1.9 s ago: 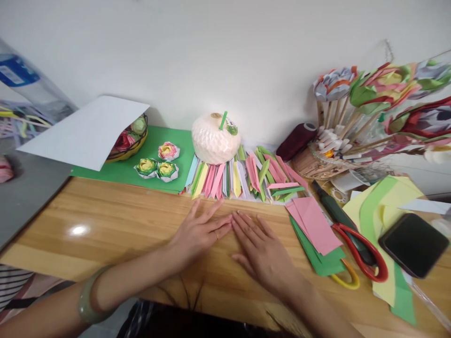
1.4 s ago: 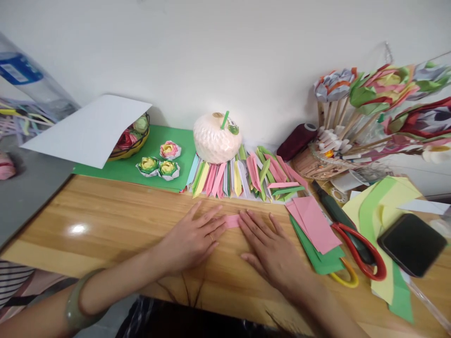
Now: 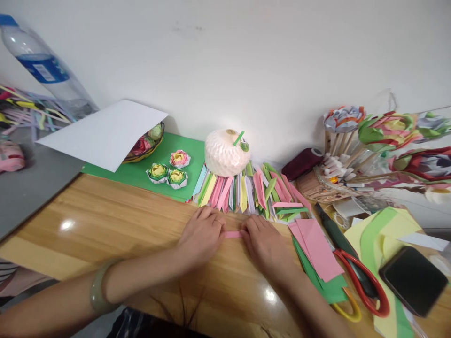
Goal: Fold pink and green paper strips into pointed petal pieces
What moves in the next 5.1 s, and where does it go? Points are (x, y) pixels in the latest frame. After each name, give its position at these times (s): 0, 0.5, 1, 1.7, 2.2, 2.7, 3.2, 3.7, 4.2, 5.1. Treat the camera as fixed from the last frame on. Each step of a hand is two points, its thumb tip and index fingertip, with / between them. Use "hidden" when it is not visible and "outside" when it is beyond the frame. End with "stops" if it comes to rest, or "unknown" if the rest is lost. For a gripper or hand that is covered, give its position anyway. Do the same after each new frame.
narrow folded pink paper strip: (232, 235) (238, 232) (234, 234) (229, 234) (233, 236) (234, 236) (231, 223) (233, 218) (298, 186) hidden
pink rectangular paper sheet: (321, 250) (321, 250) (321, 250) (321, 250) (321, 250) (321, 250) (321, 250) (321, 250) (321, 250) (315, 240)
left hand: (224, 228)/(222, 230) (229, 236)/(240, 229) (215, 241)/(226, 231) (212, 240)/(225, 232) (209, 237)/(221, 235) (224, 238)/(224, 240) (229, 218)/(225, 224) (225, 209)/(223, 221) (222, 197)/(215, 211) (228, 210)/(220, 221)
right hand: (244, 228)/(244, 235) (244, 227)/(245, 234) (246, 228)/(246, 235) (224, 261)/(227, 235) (256, 250)/(250, 233) (240, 238)/(238, 227) (238, 224)/(237, 232) (250, 222)/(247, 232) (304, 200)/(296, 197) (321, 250)/(325, 244)

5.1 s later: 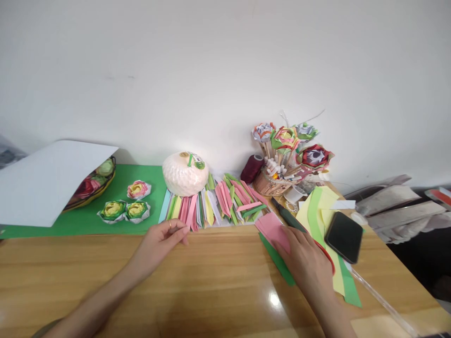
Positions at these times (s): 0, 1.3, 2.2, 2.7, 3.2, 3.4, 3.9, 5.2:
pink rectangular paper sheet: (273, 230) (204, 260) (193, 270) (199, 269) (196, 267) (190, 267) (191, 259) (196, 255)
left hand: (191, 228)/(187, 241) (159, 302)/(170, 290) (93, 330)/(111, 306) (173, 283)/(185, 276) (168, 281)/(182, 274) (170, 288)/(181, 279) (173, 264)/(176, 271) (176, 253)/(179, 259)
right hand: (279, 237)/(283, 231) (224, 258)/(218, 256) (205, 276)/(201, 277) (222, 258)/(217, 232) unknown

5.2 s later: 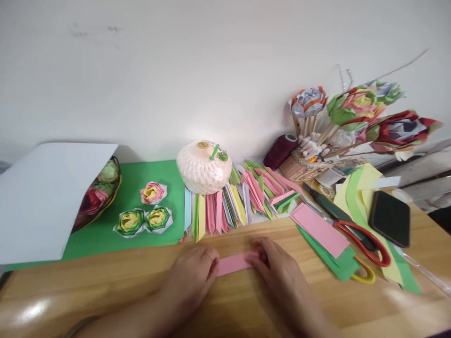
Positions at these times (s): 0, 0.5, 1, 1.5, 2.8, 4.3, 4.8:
pink rectangular paper sheet: (235, 263) (238, 262) (236, 262) (232, 258) (238, 245) (228, 264) (235, 266)
left hand: (211, 260)/(214, 266) (225, 270)/(236, 258) (215, 283)/(230, 264) (199, 279)/(216, 265) (205, 263)/(224, 254) (218, 296)/(234, 283) (222, 287)/(223, 284)
right hand: (250, 254)/(251, 248) (254, 264)/(251, 251) (227, 309)/(234, 265) (240, 285)/(246, 247) (259, 276)/(258, 242) (242, 306)/(224, 298) (241, 298)/(235, 296)

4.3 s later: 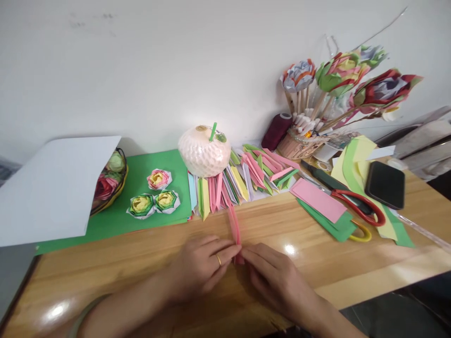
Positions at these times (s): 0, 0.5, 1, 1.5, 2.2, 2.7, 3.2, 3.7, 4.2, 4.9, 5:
pink rectangular paper sheet: (235, 233) (242, 235) (242, 228) (240, 226) (239, 225) (244, 230) (239, 248) (242, 245) (239, 250) stops
left hand: (229, 259)/(242, 248) (232, 252)/(233, 251) (225, 256)/(231, 248) (226, 256)/(230, 249) (228, 253)/(231, 251) (226, 247)/(228, 245) (222, 242)/(228, 236) (215, 240)/(228, 232) stops
right hand: (252, 266)/(234, 260) (249, 259)/(245, 260) (241, 247)/(239, 251) (243, 240)/(241, 247) (243, 240)/(242, 247) (252, 251)/(237, 249) (238, 241)/(229, 240) (236, 217)/(233, 217) (236, 227)/(230, 228) (234, 234)/(230, 230) (234, 234)/(231, 231)

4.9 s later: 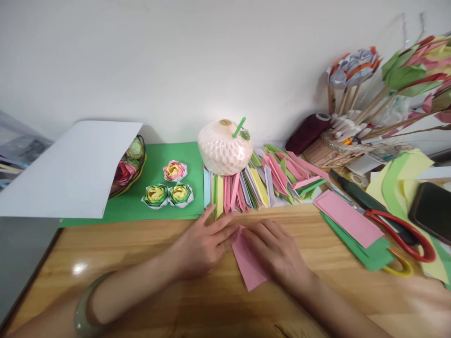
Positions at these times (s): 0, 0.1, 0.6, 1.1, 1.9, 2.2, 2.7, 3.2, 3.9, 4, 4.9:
pink rectangular paper sheet: (249, 259) (249, 259) (250, 259) (249, 260) (250, 261) (251, 259) (246, 259) (247, 259) (253, 247) (252, 247) (251, 243)
left hand: (229, 244)/(240, 234) (229, 244)/(240, 234) (229, 243)/(241, 233) (230, 244)/(242, 235) (228, 242)/(239, 238) (228, 242)/(240, 238) (227, 242)/(239, 237) (230, 243)/(240, 237) (240, 271)/(240, 269) (241, 271)/(237, 271) (241, 276)/(240, 274)
right hand: (248, 241)/(242, 235) (248, 241)/(243, 237) (247, 240)/(243, 239) (249, 237)/(243, 236) (254, 235)/(235, 222) (256, 237)/(235, 228) (260, 241)/(240, 230) (270, 278)/(257, 274) (262, 270)/(255, 273) (261, 269)/(257, 274) (259, 257)/(262, 267)

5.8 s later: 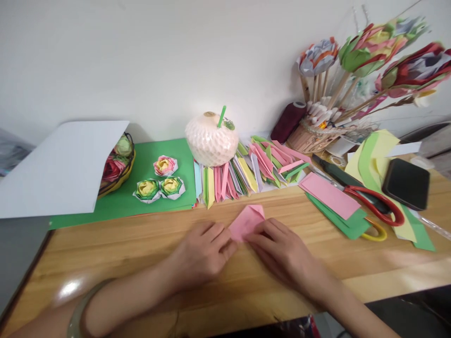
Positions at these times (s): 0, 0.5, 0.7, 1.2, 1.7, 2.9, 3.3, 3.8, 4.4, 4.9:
pink rectangular paper sheet: (246, 223) (248, 248) (248, 248) (248, 250) (248, 251) (245, 219) (239, 216) stops
left hand: (234, 246)/(232, 244) (229, 241)/(237, 231) (225, 238)/(237, 230) (227, 241)/(238, 230) (227, 239)/(237, 232) (227, 239)/(237, 236) (222, 238)/(239, 236) (224, 241)/(236, 234) (230, 241)/(232, 239) (232, 241)/(233, 238)
right hand: (256, 243)/(246, 243) (248, 236)/(242, 235) (248, 220)/(250, 224) (251, 230)/(240, 227) (252, 234)/(239, 231) (261, 245)/(250, 242) (249, 233)/(244, 228) (243, 226)/(242, 232) stops

